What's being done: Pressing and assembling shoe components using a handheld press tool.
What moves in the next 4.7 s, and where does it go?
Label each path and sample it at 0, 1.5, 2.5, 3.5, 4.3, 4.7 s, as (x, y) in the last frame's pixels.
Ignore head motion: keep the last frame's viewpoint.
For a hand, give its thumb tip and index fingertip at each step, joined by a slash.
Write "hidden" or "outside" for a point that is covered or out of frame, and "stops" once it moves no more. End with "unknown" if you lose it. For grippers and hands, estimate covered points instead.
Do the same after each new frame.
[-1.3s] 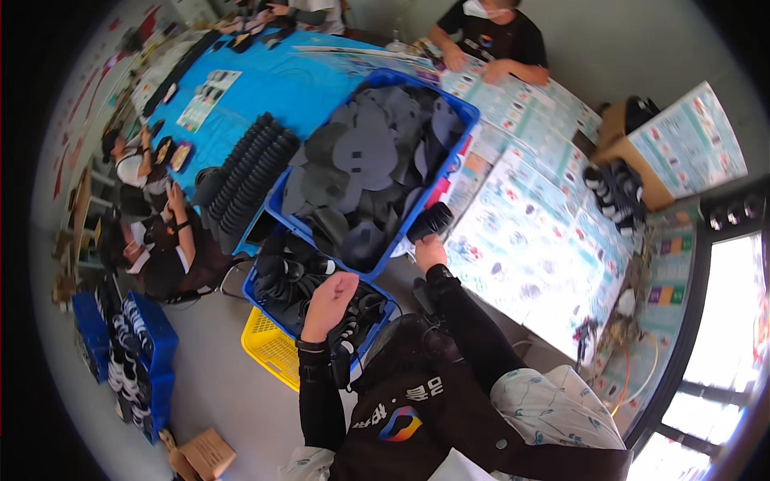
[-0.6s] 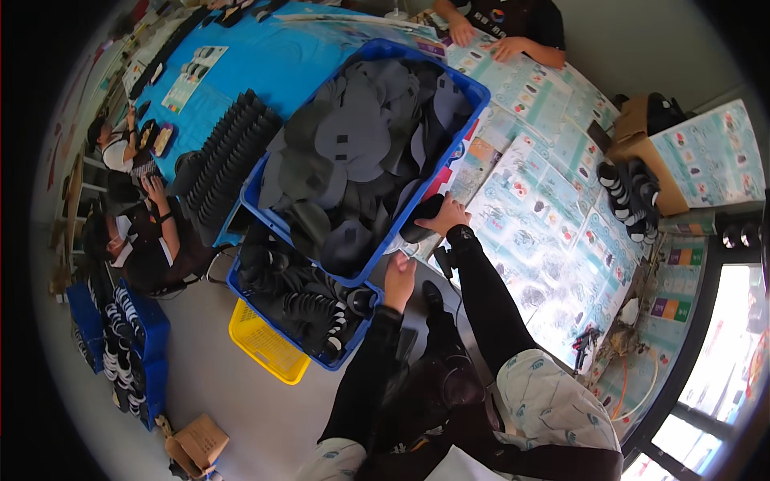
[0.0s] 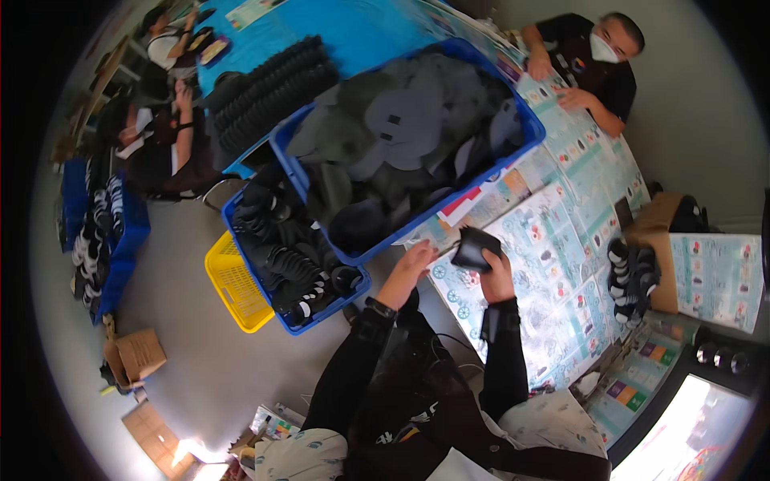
stack of black curved shoe pieces: (476, 249) (177, 418) (223, 415) hidden hidden hidden
left hand: (431, 248)/(435, 240) (176, 422)/(180, 421) (227, 423)/(228, 417) (292, 394)/(289, 407) (244, 375)/(252, 372) (290, 337)/(301, 330)
right hand: (486, 249)/(480, 239) (173, 418)/(173, 410) (200, 420)/(201, 416) (193, 394)/(194, 393) (264, 439)/(271, 437) (340, 429)/(355, 425)

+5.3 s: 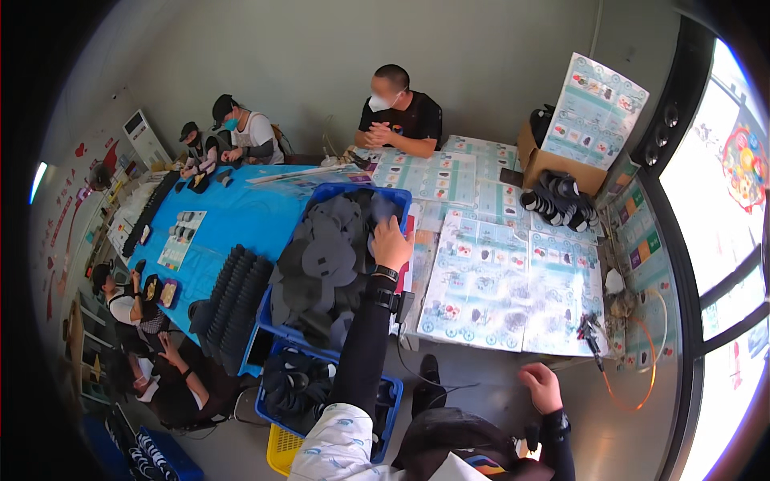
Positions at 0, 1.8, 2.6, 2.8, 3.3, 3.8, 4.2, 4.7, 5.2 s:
flat dark gray rounded fabric piece: (383, 209) (394, 206) (394, 206) (394, 206) (389, 202) (385, 199) (380, 200) (442, 179) (452, 194)
left hand: (413, 232)/(394, 215) (443, 362)/(444, 354) (412, 248)/(406, 251) (394, 233)/(384, 228) (435, 142)/(431, 125) (384, 209)/(376, 210) (377, 206)/(370, 208) (429, 199)/(434, 189) (432, 205)/(436, 192)
right hand: (524, 372)/(525, 369) (603, 347)/(589, 358) (571, 327)/(567, 326) (577, 322)/(573, 320) (569, 302)/(564, 301) (564, 303)/(559, 303) (542, 303)/(538, 303) (443, 175)/(428, 202) (462, 185)/(468, 207)

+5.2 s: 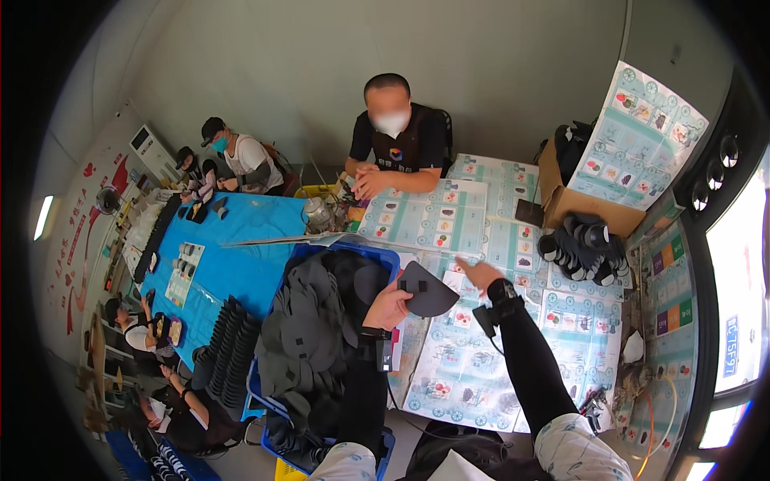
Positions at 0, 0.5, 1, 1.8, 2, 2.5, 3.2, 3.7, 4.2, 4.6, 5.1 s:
flat dark gray rounded fabric piece: (426, 292) (423, 291) (346, 260) (406, 219) stops
curved dark shoe shell with white patch: hidden hidden hidden hidden (527, 244) (527, 244) (541, 247) (551, 336) (512, 412) (514, 433) (530, 415)
left hand: (406, 293)/(413, 271) (403, 284)/(404, 283) (338, 262)/(336, 256) (510, 304)/(513, 285) (546, 277)/(546, 263) (538, 456)/(550, 462) (450, 456)/(454, 446) (489, 403)/(471, 376) (502, 405)/(497, 403) (503, 427)/(503, 421) (517, 407)/(510, 401)
right hand: (447, 259)/(458, 279) (444, 288)/(448, 282) (492, 345)/(491, 342) (555, 392)/(553, 392) (548, 399)/(547, 400) (562, 339)/(556, 340) (536, 251)/(540, 257) (559, 326)/(561, 326) (546, 445)/(539, 431) outside (558, 423)/(554, 417)

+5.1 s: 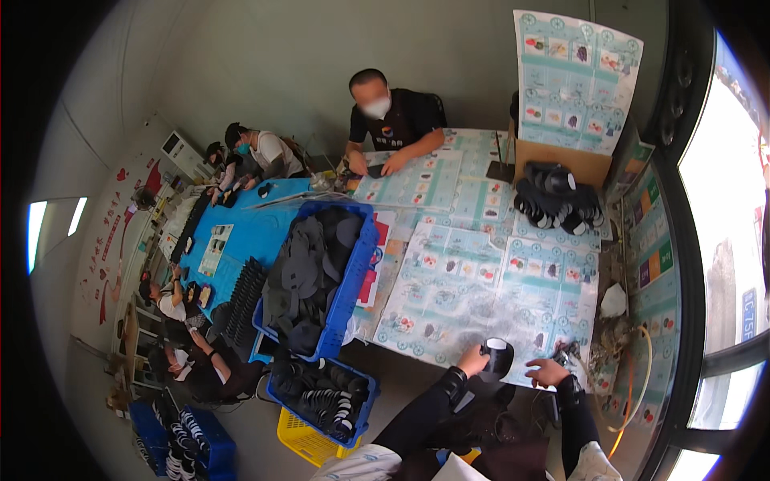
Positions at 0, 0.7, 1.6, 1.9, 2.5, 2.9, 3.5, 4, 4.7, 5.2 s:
curved dark shoe shell with white patch: (496, 358) (488, 358) (497, 371) (486, 346) (481, 331) stops
black and red spray gun with hoses: (563, 355) (566, 353) (575, 371) (539, 355) (496, 331) (495, 330) (502, 327) (499, 344) (493, 344) (491, 344)
left hand: (487, 351)/(483, 345) (479, 354)/(476, 353) (489, 363)/(484, 360) (477, 344)/(472, 341) (474, 328)/(470, 325) stops
right hand: (527, 374)/(527, 369) (559, 368)/(573, 357) (568, 387)/(566, 380) (539, 373)/(542, 368) (503, 345)/(505, 343) (503, 342)/(504, 341) (509, 344)/(510, 342) (507, 358)/(508, 357) (502, 359)/(501, 357) (497, 360)/(498, 357)

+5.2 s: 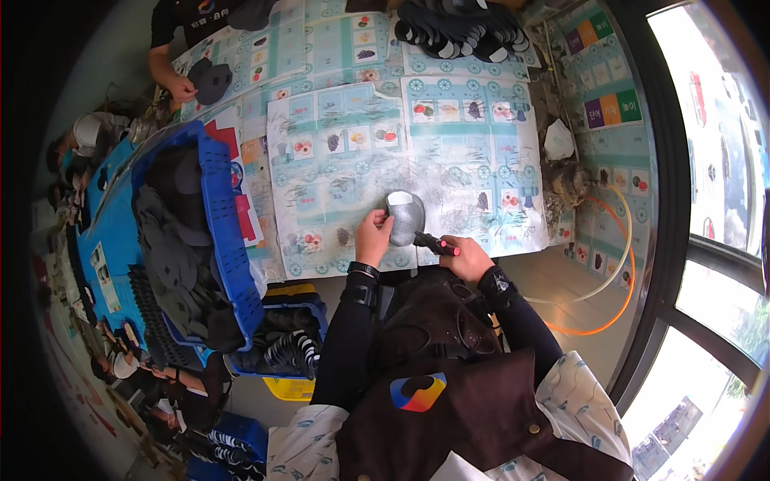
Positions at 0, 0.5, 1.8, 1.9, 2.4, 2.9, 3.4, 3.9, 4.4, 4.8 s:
curved dark shoe shell with white patch: (404, 216) (401, 215) (401, 215) (401, 215) (414, 216) (331, 283) (254, 416) (288, 440) (294, 444) (287, 434)
black and red spray gun with hoses: (434, 244) (426, 219) (470, 207) (494, 209) (517, 210) hidden hidden hidden hidden hidden
left hand: (394, 214)/(384, 209) (358, 219)/(358, 218) (371, 214)/(367, 217) (376, 214)/(370, 217) (410, 209)/(399, 210) (313, 283)/(314, 282) (271, 414)/(272, 416) (306, 441)/(306, 443) (312, 444)/(313, 445) (304, 431)/(304, 432)
right hand: (444, 252)/(443, 244) (438, 228)/(433, 224) (480, 225)/(478, 211) (498, 225)/(501, 208) (522, 223)/(530, 203) (457, 197)/(452, 181) (243, 329)/(238, 321) (227, 364)/(226, 359) (233, 369)/(231, 365) (234, 368)/(233, 365)

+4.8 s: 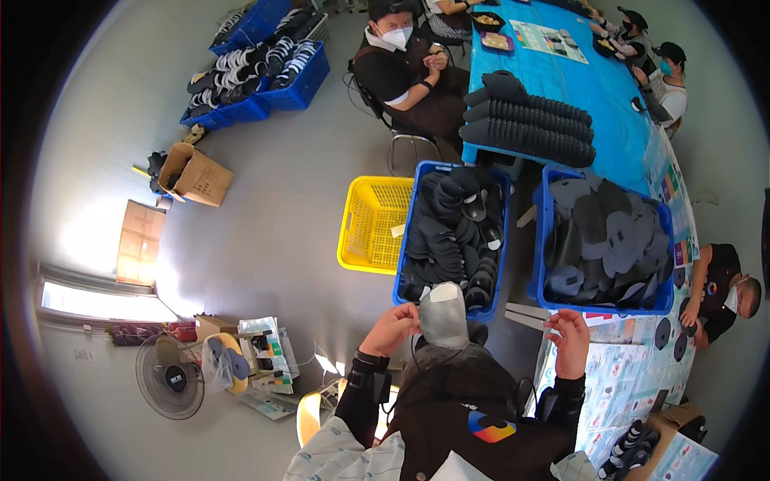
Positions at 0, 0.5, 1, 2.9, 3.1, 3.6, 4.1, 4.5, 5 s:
curved dark shoe shell with white patch: (444, 316) (398, 322) (361, 318) (341, 316) (334, 316) (321, 319) (323, 310) (330, 310) (349, 311)
left hand: (417, 318)/(415, 317) (373, 333)/(370, 334) (337, 329)/(336, 330) (319, 328)/(321, 327) (313, 331)/(315, 328) (300, 333)/(302, 333) (302, 323)/(302, 324) (309, 323)/(308, 325) (328, 322)/(328, 324)
right hand: (564, 317)/(561, 310) (526, 308)/(521, 303) (493, 303)/(488, 289) (448, 351)/(468, 269) (465, 327)/(471, 276) (442, 319)/(439, 302) (444, 320)/(441, 311) (453, 318)/(448, 312) (457, 316)/(452, 312)

